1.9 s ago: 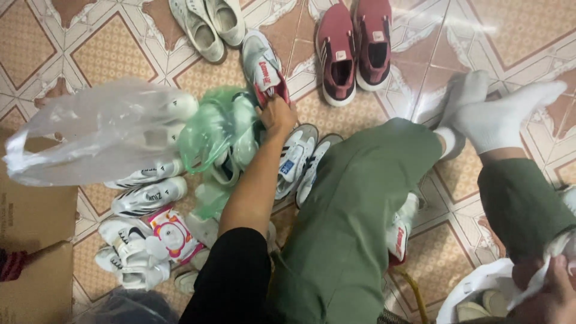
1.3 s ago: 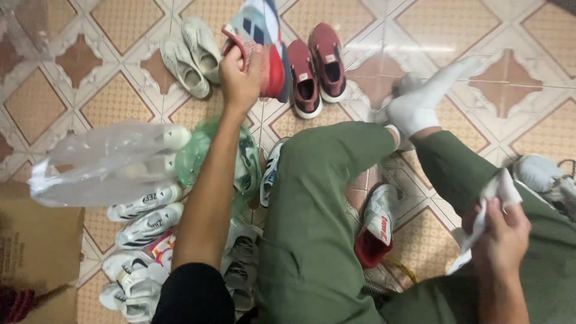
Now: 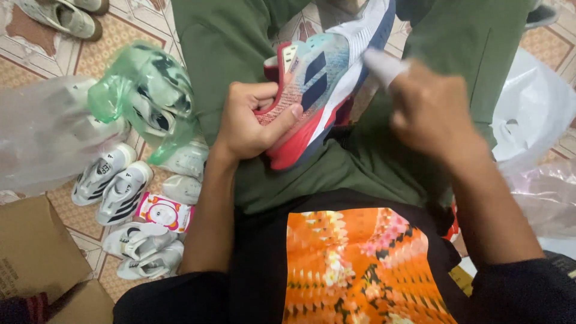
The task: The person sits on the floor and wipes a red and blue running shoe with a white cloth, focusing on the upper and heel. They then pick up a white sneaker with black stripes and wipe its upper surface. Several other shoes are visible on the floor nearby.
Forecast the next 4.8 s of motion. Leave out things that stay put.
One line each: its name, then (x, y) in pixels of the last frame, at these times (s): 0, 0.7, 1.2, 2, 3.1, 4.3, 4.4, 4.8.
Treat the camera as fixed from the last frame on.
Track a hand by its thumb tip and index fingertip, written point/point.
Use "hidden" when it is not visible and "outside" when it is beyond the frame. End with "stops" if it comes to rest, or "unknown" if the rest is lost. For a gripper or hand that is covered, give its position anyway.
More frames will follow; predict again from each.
red and blue running shoe: (320, 83) (317, 84) (316, 89) (327, 87) (370, 86) (368, 80) (363, 79) (360, 75)
white cloth wipe: (384, 67) (341, 116) (338, 134) (370, 126) (370, 166) (363, 166) (372, 157) (369, 154)
left hand: (298, 105)/(258, 119) (286, 105)/(253, 120) (291, 112)/(259, 131) (336, 95)/(296, 109) (377, 105)/(336, 110) (377, 106)/(342, 110) (374, 103)/(340, 108) (371, 97)/(338, 104)
right hand: (404, 105)/(388, 81) (365, 140)/(327, 105) (358, 148)/(329, 145) (404, 151)/(348, 127) (402, 180)/(392, 180) (390, 179)/(369, 172) (401, 174)/(389, 172) (395, 170)/(387, 171)

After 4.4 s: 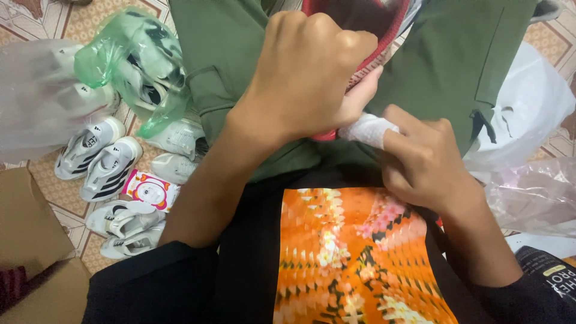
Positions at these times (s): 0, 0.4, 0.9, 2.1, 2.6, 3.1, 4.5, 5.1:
red and blue running shoe: (364, 38) (362, 34) (359, 27) (348, 15) (346, 12) (354, 33) (359, 43) (359, 36)
white cloth wipe: (367, 131) (364, 127) (345, 137) (343, 128) (343, 124) (351, 121) (363, 124) (343, 124)
left hand: (373, 69)/(338, 71) (371, 62)/(337, 67) (375, 66)/(343, 64) (370, 56)/(343, 56) (365, 55)/(337, 53) (363, 55)/(335, 50) (361, 63)/(332, 63) (364, 57)/(336, 54)
right hand: (395, 149)/(384, 146) (390, 144)/(382, 144) (372, 153)/(358, 150) (375, 151)/(371, 149) (373, 143)/(372, 144) (376, 138)/(351, 128) (389, 142)/(392, 148) (367, 144)/(370, 146)

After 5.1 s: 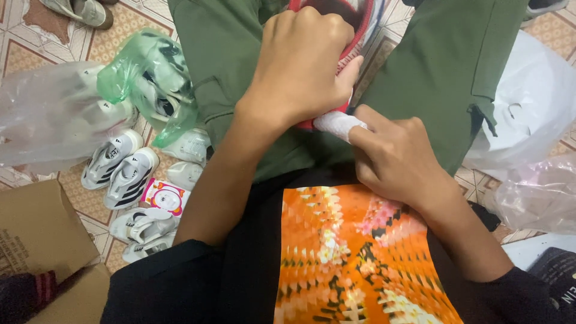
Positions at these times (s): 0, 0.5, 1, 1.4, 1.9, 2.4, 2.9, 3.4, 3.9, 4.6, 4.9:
red and blue running shoe: (349, 40) (325, 11) (333, 8) (348, 29) (357, 8) (320, 38) (315, 46) stops
white cloth wipe: (340, 125) (325, 113) (337, 104) (379, 69) (406, 38) (360, 44) (342, 46) (348, 54) (344, 51) (340, 49) (346, 54)
left hand: (356, 60)/(329, 59) (343, 49)/(326, 55) (352, 20)/(324, 39) (352, 10)/outside outside (295, 36)/(283, 38) (297, 53)/(286, 70) (293, 53)/(282, 70) (293, 53)/(284, 71) stops
right hand: (365, 143)/(368, 145) (354, 139)/(348, 136) (362, 132)/(353, 125) (389, 104)/(372, 55) (411, 74)/(407, 11) (359, 68)/(355, 78) (353, 76)/(332, 27) (355, 85)/(342, 35) (349, 79)/(338, 31) (346, 78)/(334, 34) (352, 79)/(340, 35)

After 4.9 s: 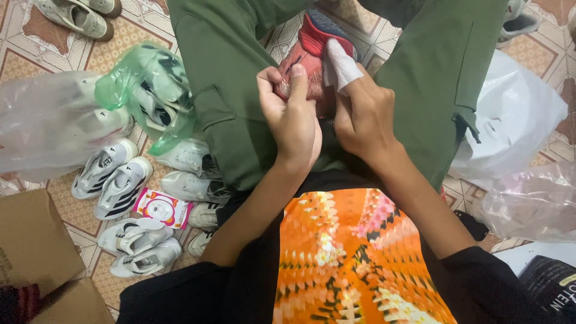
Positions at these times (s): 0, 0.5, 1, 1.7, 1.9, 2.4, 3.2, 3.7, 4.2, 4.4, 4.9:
red and blue running shoe: (313, 61) (313, 61) (309, 57) (308, 60) (307, 60) (307, 61) (304, 61) (298, 59) (295, 60) (291, 60) (287, 59)
white cloth wipe: (342, 66) (345, 69) (340, 65) (344, 66) (346, 70) (349, 75) (342, 70) (340, 70) (340, 71) (339, 72) (335, 81)
left hand: (295, 68)/(282, 83) (296, 65)/(283, 78) (289, 63)/(277, 74) (292, 64)/(279, 75) (286, 65)/(275, 77) (282, 64)/(272, 77) (280, 64)/(268, 73) (267, 57)/(256, 69) (257, 58)/(248, 70) (243, 57)/(235, 70) (235, 55)/(229, 65)
right hand: (347, 89)/(336, 48) (345, 84)/(324, 69) (342, 79)/(329, 80) (350, 90)/(341, 100) (350, 95)/(339, 53) (354, 99)/(344, 58) (342, 85)/(332, 92) (346, 84)/(342, 101) (350, 99)/(337, 63) (352, 100)/(344, 84) (345, 107)/(335, 90)

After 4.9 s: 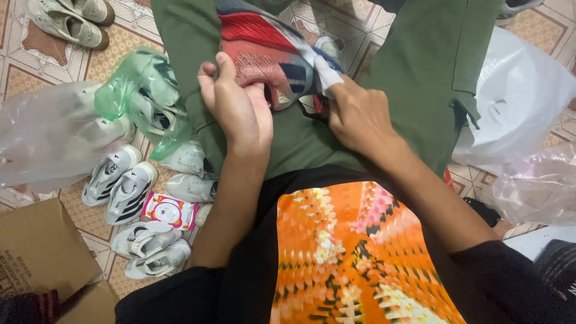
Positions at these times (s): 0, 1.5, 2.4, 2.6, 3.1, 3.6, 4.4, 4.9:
red and blue running shoe: (275, 56) (270, 57) (240, 54) (237, 53) (236, 49) (241, 50) (330, 51) (312, 43)
white cloth wipe: (327, 75) (316, 64) (313, 50) (321, 49) (322, 58) (323, 59) (449, 87) (429, 123)
left hand: (220, 56)/(216, 67) (217, 59)/(216, 73) (177, 60)/(165, 67) (172, 61)/(164, 54) (168, 55)/(164, 47) (179, 54)/(177, 61) (335, 53)/(296, 94) (367, 79)/(326, 94)
right hand: (338, 101)/(328, 83) (322, 92)/(328, 92) (324, 78)/(325, 78) (330, 75)/(324, 65) (328, 75)/(329, 82) (312, 74)/(317, 85) (453, 102)/(439, 77) (429, 119)/(389, 119)

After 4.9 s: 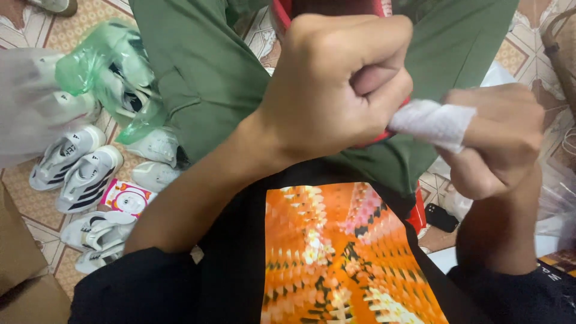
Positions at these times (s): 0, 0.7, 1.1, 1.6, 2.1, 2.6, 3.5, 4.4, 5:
red and blue running shoe: (337, 22) (332, 83) (310, 67) (307, 70) (323, 93) (362, 88) (318, 110) (291, 111) (321, 101)
white cloth wipe: (434, 124) (423, 143) (387, 149) (409, 144) (417, 159) (406, 155) (437, 102) (403, 106) (359, 170)
left hand: (386, 71)/(348, 80) (393, 87)/(377, 74) (383, 86)/(380, 76) (385, 77)/(386, 65) (381, 96)/(374, 84) (375, 126)/(285, 119) (204, 146)/(100, 137) (178, 138)/(104, 158) (279, 142)/(171, 149)
right hand: (435, 119)/(393, 117) (434, 142)/(442, 161) (422, 159)/(421, 163) (438, 136)/(399, 143) (441, 146)/(385, 151) (428, 146)/(380, 147) (439, 107)/(418, 77) (408, 116)/(385, 83) (374, 174)/(331, 154)

